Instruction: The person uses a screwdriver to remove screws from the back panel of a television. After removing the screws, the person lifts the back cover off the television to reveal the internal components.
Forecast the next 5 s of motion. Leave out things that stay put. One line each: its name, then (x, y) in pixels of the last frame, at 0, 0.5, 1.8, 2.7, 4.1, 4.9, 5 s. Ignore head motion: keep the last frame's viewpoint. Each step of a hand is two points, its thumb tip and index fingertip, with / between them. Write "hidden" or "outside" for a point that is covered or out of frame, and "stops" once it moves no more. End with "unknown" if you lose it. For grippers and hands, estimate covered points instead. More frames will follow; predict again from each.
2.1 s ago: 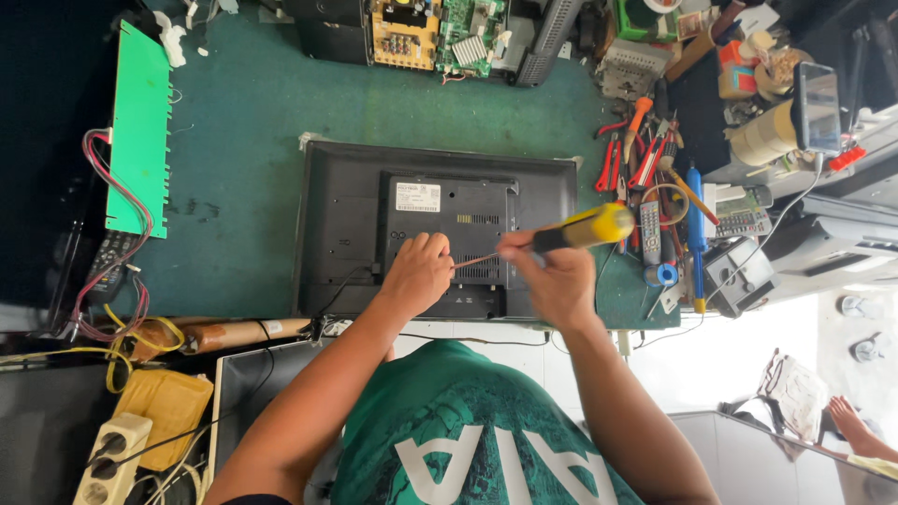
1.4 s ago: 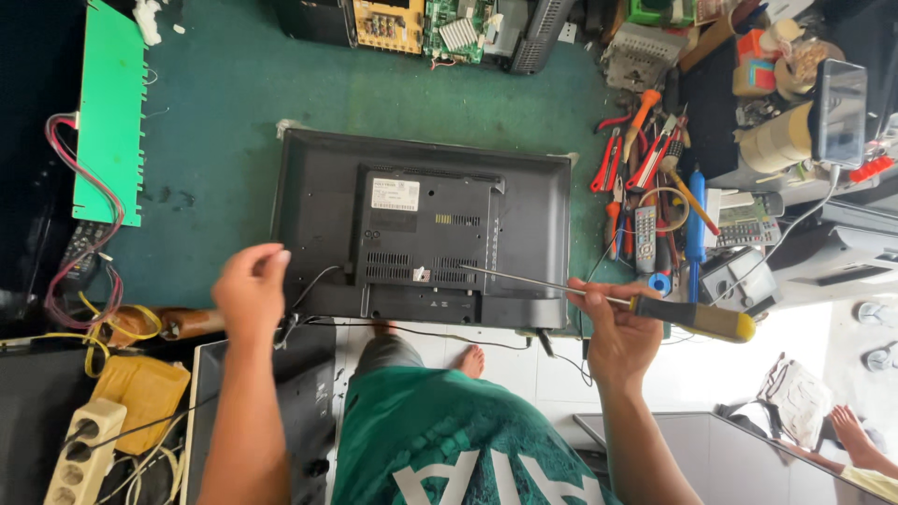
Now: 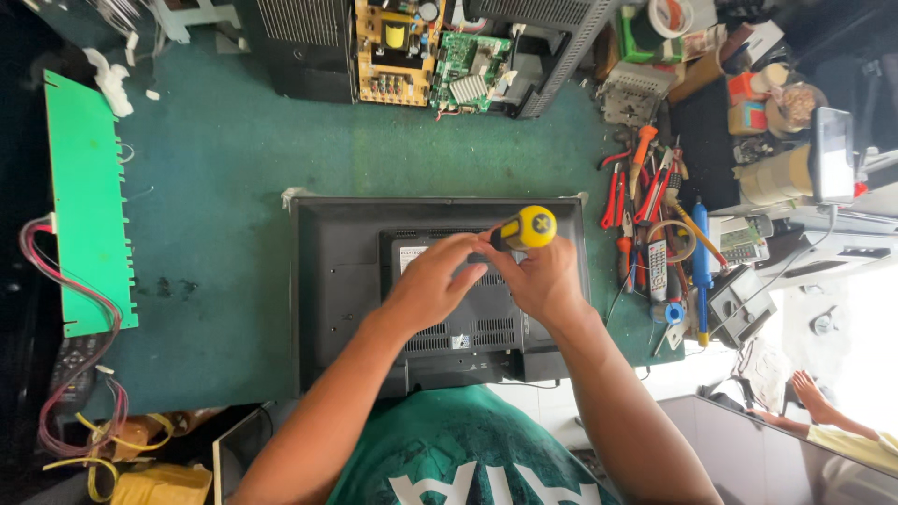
yellow and black screwdriver: (505, 236) (539, 220) (518, 221) (533, 230) (631, 359) (487, 227) (471, 225)
left hand: (471, 263)/(480, 239) (487, 245)/(492, 230) (437, 251)/(448, 235) (437, 251)/(449, 234) (230, 266)/(225, 256) (382, 257)/(380, 230) (382, 257)/(381, 229)
right hand: (483, 244)/(488, 237) (591, 201)/(548, 167) (482, 238)/(490, 220) (492, 239)/(504, 222) (640, 372)/(624, 324) (452, 226)/(456, 223) (438, 225)/(443, 224)

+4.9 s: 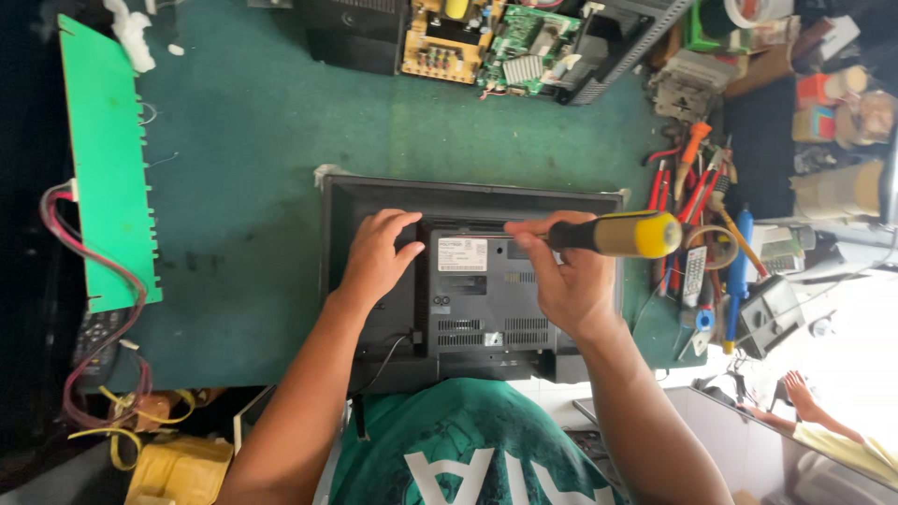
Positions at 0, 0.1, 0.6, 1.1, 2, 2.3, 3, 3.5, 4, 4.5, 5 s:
yellow and black screwdriver: (558, 236) (540, 232) (510, 221) (487, 266) (463, 159) (467, 176) (443, 181) (486, 202) (684, 385) (651, 331) (664, 326)
left hand: (419, 244)/(418, 216) (418, 244)/(419, 214) (418, 244)/(425, 221) (419, 243)/(427, 221) (419, 208)/(420, 195) (419, 200)/(410, 193) (421, 219)/(420, 208) (437, 199)/(439, 194) (266, 228)/(257, 226) (333, 267)/(329, 257) (380, 379)/(365, 358)
right hand: (519, 231)/(523, 228) (503, 227)/(508, 227) (476, 221)/(491, 221) (451, 256)/(468, 246) (482, 135)/(437, 147) (503, 161)/(456, 140) (437, 228)/(439, 201) (476, 236)/(474, 216) (707, 389)/(675, 355) (650, 358)/(642, 333) (647, 359)/(648, 346)

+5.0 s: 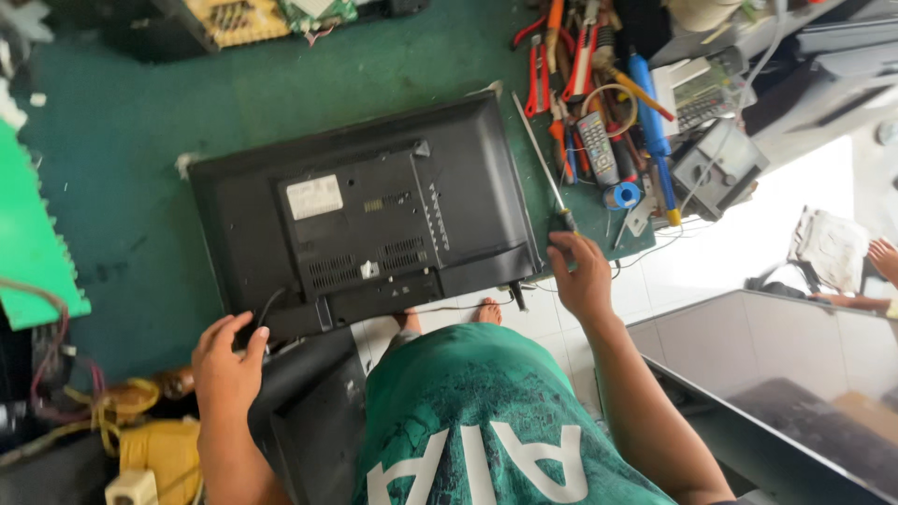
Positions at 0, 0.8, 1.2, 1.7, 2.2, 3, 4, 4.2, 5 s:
yellow and black screwdriver: (561, 210) (651, 180) (653, 271) (591, 267) (552, 262) (581, 238) (572, 228) (549, 241) (580, 233)
black television power cord: (258, 320) (253, 347) (258, 327) stops
left hand: (261, 331)/(250, 317) (264, 354)/(252, 350) (422, 278)/(428, 260) (499, 284)/(514, 242) (500, 283)/(510, 241) (530, 245)/(534, 235) (529, 244)/(538, 233) (535, 248)/(535, 238) (509, 240)/(521, 226)
right hand: (551, 250)/(551, 237) (697, 199)/(703, 202) (821, 290)/(740, 253) (702, 268)/(640, 255) (641, 258)/(580, 239) (621, 209)/(544, 203) (663, 186)/(552, 189) (650, 209)/(565, 202) (676, 204)/(589, 194)

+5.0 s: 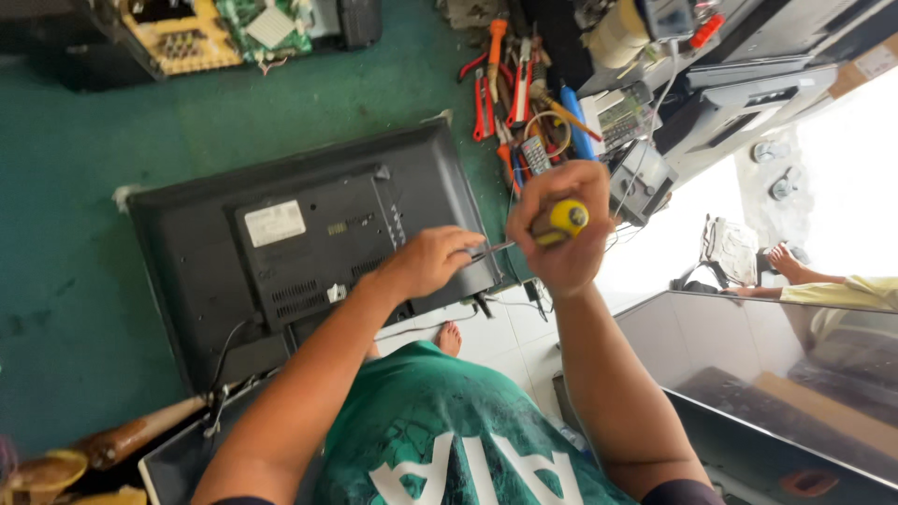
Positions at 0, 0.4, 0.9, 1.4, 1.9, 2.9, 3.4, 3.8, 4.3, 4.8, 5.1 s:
yellow and black screwdriver: (540, 233) (517, 235) (544, 235) (487, 216) (523, 233) (495, 191) stops
left hand: (470, 254)/(479, 241) (488, 261)/(498, 251) (487, 258)/(500, 250) (472, 251)/(463, 254) (463, 261)/(458, 260) (94, 308)/(87, 306) (295, 265)/(293, 251) (490, 293)/(478, 260) (470, 294)/(470, 258) (475, 299)/(471, 256) (476, 298)/(471, 256)
right hand: (613, 202)/(545, 200) (576, 220)/(536, 207) (614, 218)/(557, 189) (475, 239)/(484, 217) (493, 245)/(500, 242) (522, 226)/(515, 212) (510, 269)/(504, 266) (495, 270)/(494, 270) (485, 266)/(488, 273) (495, 267)/(500, 259) (494, 266)/(496, 261)

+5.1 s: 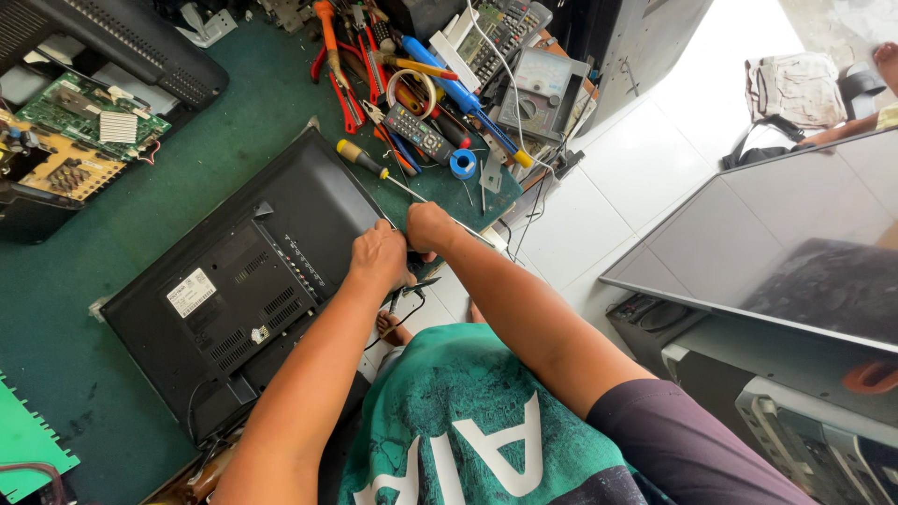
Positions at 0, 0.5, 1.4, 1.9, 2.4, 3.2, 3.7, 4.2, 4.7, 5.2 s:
thin plastic pry card: hidden hidden hidden hidden (176, 374) (175, 411) (165, 415) (205, 288) (371, 248) (365, 235)
left hand: (410, 283)/(391, 243) (409, 282)/(390, 244) (216, 369)/(191, 360) (160, 446)/(166, 432) (183, 424)/(190, 417) (184, 417)/(184, 412) (165, 433)/(179, 418) (181, 431)/(188, 419) (178, 429)/(179, 421) (172, 428)/(186, 421)
right hand: (414, 245)/(422, 237) (413, 253)/(422, 240) (470, 216)/(476, 214) (495, 174)/(512, 176) (213, 401)/(197, 387) (226, 416)/(196, 409) (213, 422)/(181, 408) (234, 343)/(223, 331) (392, 300)/(393, 268) (385, 292)/(384, 261)

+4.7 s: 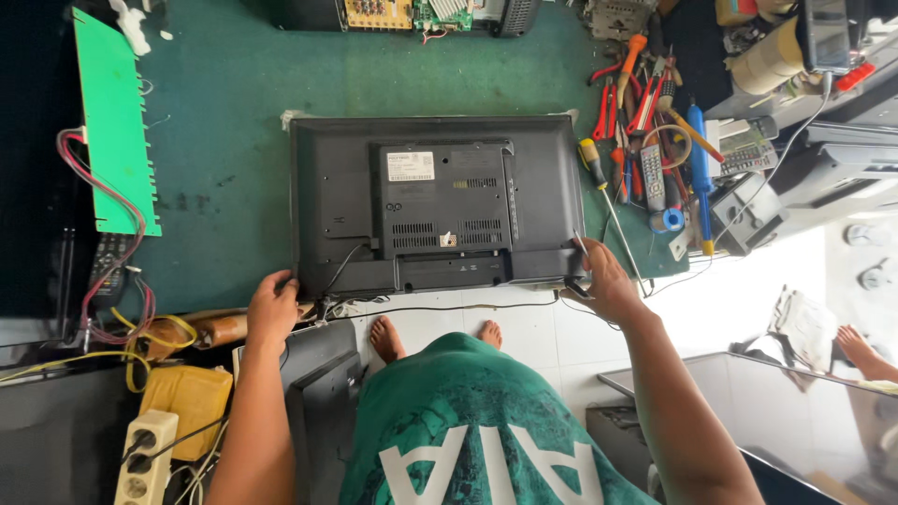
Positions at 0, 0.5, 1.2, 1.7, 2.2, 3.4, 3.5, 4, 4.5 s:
black television back cover: (438, 206) (440, 203) (441, 202) (439, 207) (447, 203) (450, 200) stops
thin plastic pry card: (579, 243) (598, 231) (582, 237) (603, 241) (638, 201) (649, 196) (648, 195) (654, 192) (675, 185)
black television power cord: (334, 278) (334, 278) (334, 278) (334, 278) (334, 278) (313, 277) (313, 278) (271, 270) (247, 270)
left hand: (293, 281)/(287, 273) (281, 275)/(285, 276) (309, 274)/(298, 276) (301, 285)/(290, 283) (296, 283)/(292, 272) (342, 313)/(334, 309) (346, 318)/(340, 312) (231, 350)/(236, 349) (236, 301)/(241, 307)
right hand: (562, 293)/(588, 269) (572, 284)/(600, 261) (567, 294)/(587, 265) (586, 296)/(606, 270) (608, 267)/(633, 235) (605, 258)/(638, 229) (606, 257)/(638, 227) (616, 257)/(646, 228) (621, 252)/(656, 221)

